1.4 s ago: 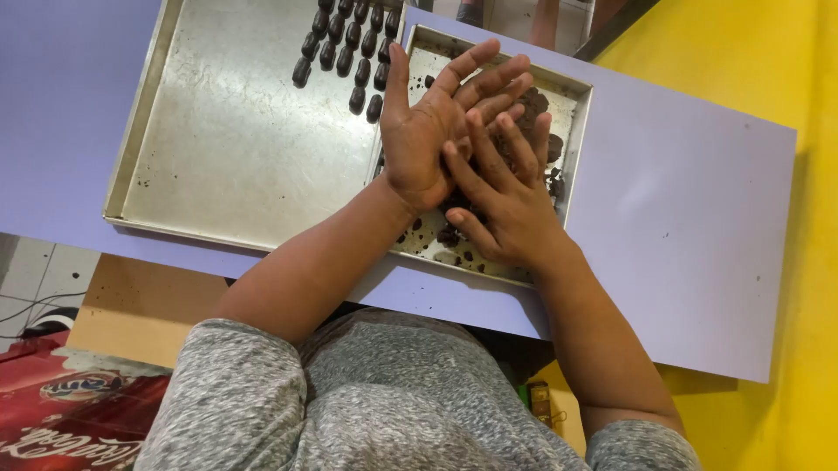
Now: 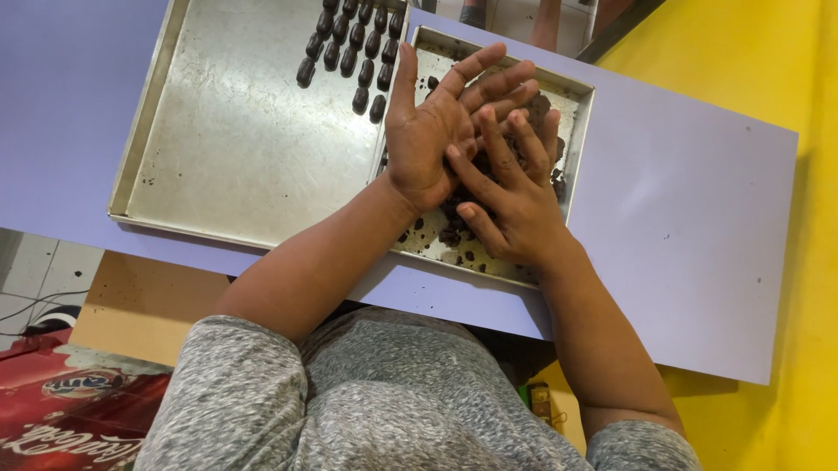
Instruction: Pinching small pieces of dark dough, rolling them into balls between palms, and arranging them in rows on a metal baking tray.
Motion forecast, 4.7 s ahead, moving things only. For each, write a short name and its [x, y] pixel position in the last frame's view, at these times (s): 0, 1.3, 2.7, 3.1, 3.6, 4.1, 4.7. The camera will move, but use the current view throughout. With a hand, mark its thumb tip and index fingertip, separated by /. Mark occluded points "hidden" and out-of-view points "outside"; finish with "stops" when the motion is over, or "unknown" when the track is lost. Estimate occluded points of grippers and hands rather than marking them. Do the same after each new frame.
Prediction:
small oblong dark dough piece: [479, 154] [459, 156] [464, 162] [465, 162] [458, 158] [464, 159] [464, 163]
left hand: [403, 49]/[503, 50] [387, 54]/[497, 47] [416, 52]/[518, 66] [419, 54]/[521, 68] [410, 53]/[513, 61] [417, 54]/[517, 64] [420, 56]/[518, 72]
right hand: [460, 206]/[448, 150] [462, 193]/[460, 132] [469, 172]/[458, 145] [467, 175]/[461, 145] [457, 188]/[457, 132] [466, 184]/[462, 128] [462, 183]/[452, 142]

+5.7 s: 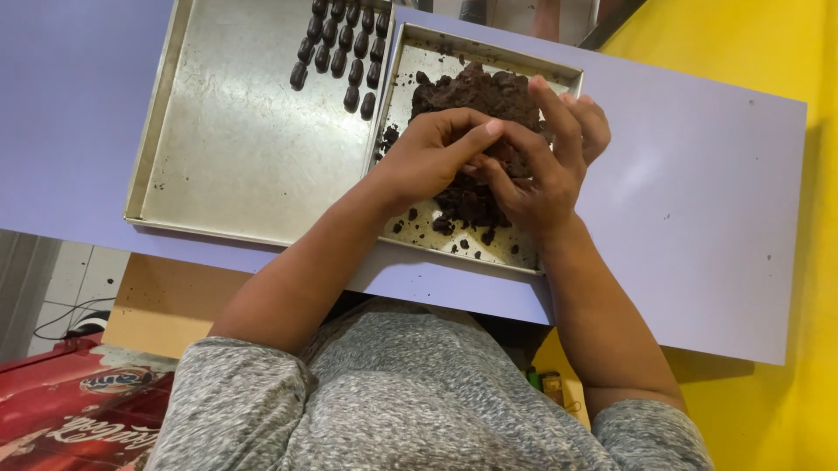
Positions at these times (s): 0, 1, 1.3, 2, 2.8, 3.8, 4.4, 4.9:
small oblong dark dough piece: [490, 139] [332, 100] [331, 90] stops
left hand: [500, 127]/[510, 140] [337, 108]/[332, 95] [332, 93]/[331, 85] [479, 107]/[472, 98] [482, 124]/[492, 105] [481, 123]/[490, 105] [482, 127]/[491, 115] [481, 127]/[488, 119]
right hand: [484, 149]/[497, 123] [468, 151]/[471, 135] [468, 152]/[469, 138] [459, 160]/[462, 140] [470, 159]/[478, 154] [469, 145]/[478, 146] stops

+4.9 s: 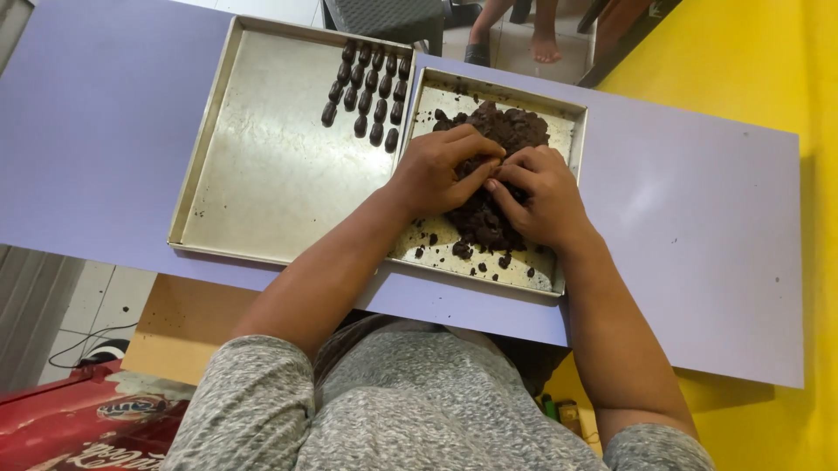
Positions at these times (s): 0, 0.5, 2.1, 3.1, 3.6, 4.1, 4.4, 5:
left hand: [496, 160]/[503, 154] [494, 164]/[502, 155] [546, 198]/[547, 195] [598, 399]/[751, 376] [557, 167]/[567, 155] [535, 169]/[552, 148] [534, 170]/[548, 154] [533, 165]/[541, 154]
right hand: [488, 179]/[497, 180] [488, 179]/[498, 183] [504, 179]/[505, 173] [481, 189]/[481, 174] [505, 167]/[514, 167] [528, 154]/[533, 115] [533, 159]/[534, 123] [560, 181]/[559, 173]

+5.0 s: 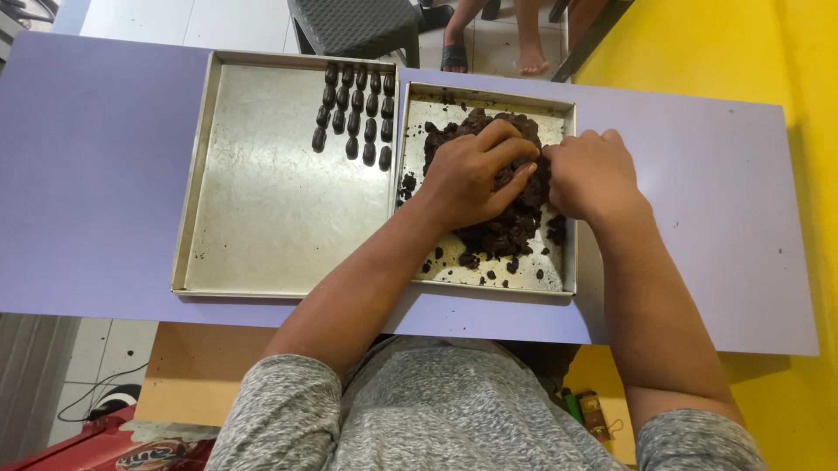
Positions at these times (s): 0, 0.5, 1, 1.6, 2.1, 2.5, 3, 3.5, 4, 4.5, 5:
small oblong dark dough piece: hidden hidden hidden hidden [529, 134] [530, 129] hidden hidden hidden hidden [480, 155]
left hand: [531, 165]/[538, 153] [528, 169]/[542, 143] [518, 167]/[529, 141] [531, 155]/[521, 123] [520, 135]/[524, 115] [523, 134]/[523, 124] [451, 94]/[504, 77] [399, 96]/[478, 60] [409, 99]/[484, 68] [406, 100]/[481, 65] [413, 99]/[491, 65]
right hand: [556, 175]/[554, 167] [525, 151]/[521, 141] [524, 162]/[528, 146] [528, 139]/[530, 122] [517, 136]/[530, 118] [524, 135]/[536, 105] [479, 193]/[483, 133] [471, 204]/[456, 153] [468, 213]/[458, 159] [470, 206]/[462, 151] [487, 174]/[486, 127]

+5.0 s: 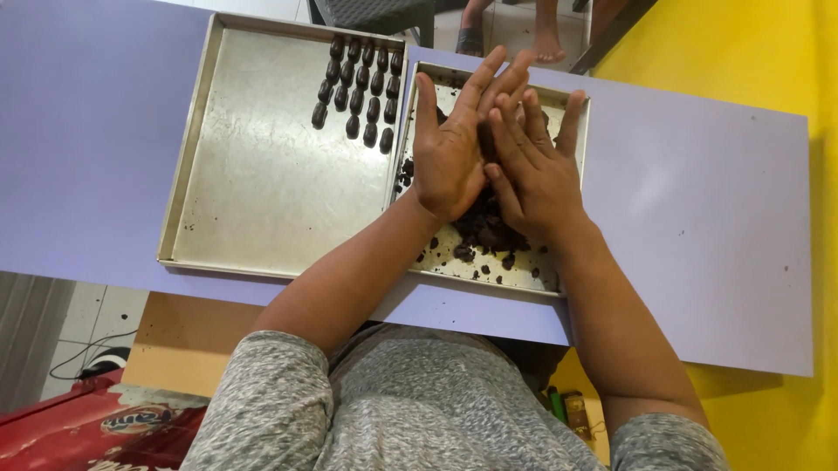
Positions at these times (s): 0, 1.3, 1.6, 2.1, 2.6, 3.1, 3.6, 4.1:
small oblong dark dough piece: [486, 141] [541, 120] [539, 113] [540, 115] [513, 135] [487, 153] [465, 153] [445, 154]
left hand: [419, 75]/[505, 45] [540, 134]/[543, 111] [534, 122]/[539, 100] [535, 121]/[538, 97] [448, 74]/[515, 54] [455, 76]/[535, 60] [428, 75]/[502, 42] [381, 71]/[462, 19]
right hand: [492, 162]/[494, 112] [557, 151]/[551, 102] [568, 139]/[564, 107] [523, 136]/[548, 103] [480, 184]/[474, 138] [487, 173]/[494, 117] [479, 185]/[470, 136] [462, 210]/[444, 165]

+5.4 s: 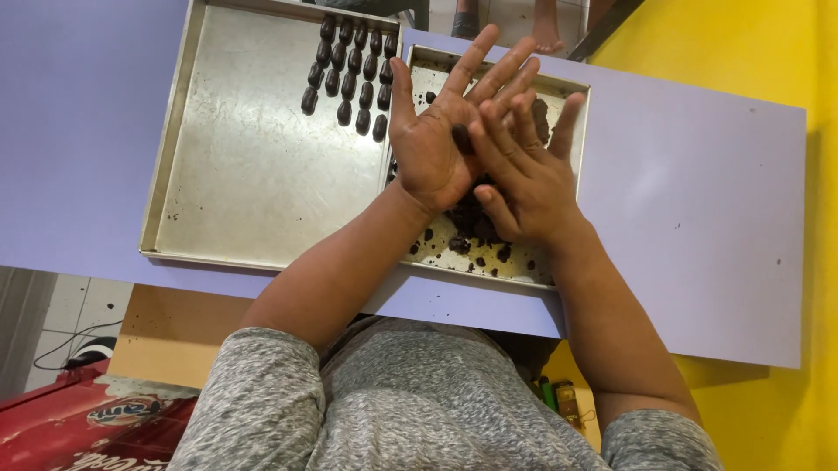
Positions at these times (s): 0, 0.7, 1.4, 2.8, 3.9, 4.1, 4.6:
small oblong dark dough piece: [462, 137] [470, 133] [478, 129] [501, 147] [453, 110] [329, 68] [320, 102]
left hand: [392, 61]/[496, 28] [396, 66]/[494, 34] [396, 64]/[497, 32] [490, 77]/[548, 86] [444, 119]/[448, 113] [332, 77]/[328, 72] [326, 101]/[313, 103]
right hand: [480, 184]/[475, 125] [473, 185]/[470, 126] [471, 187]/[482, 110] [494, 159]/[503, 128] [516, 155]/[533, 113] [523, 144]/[529, 112] [525, 141]/[521, 117]

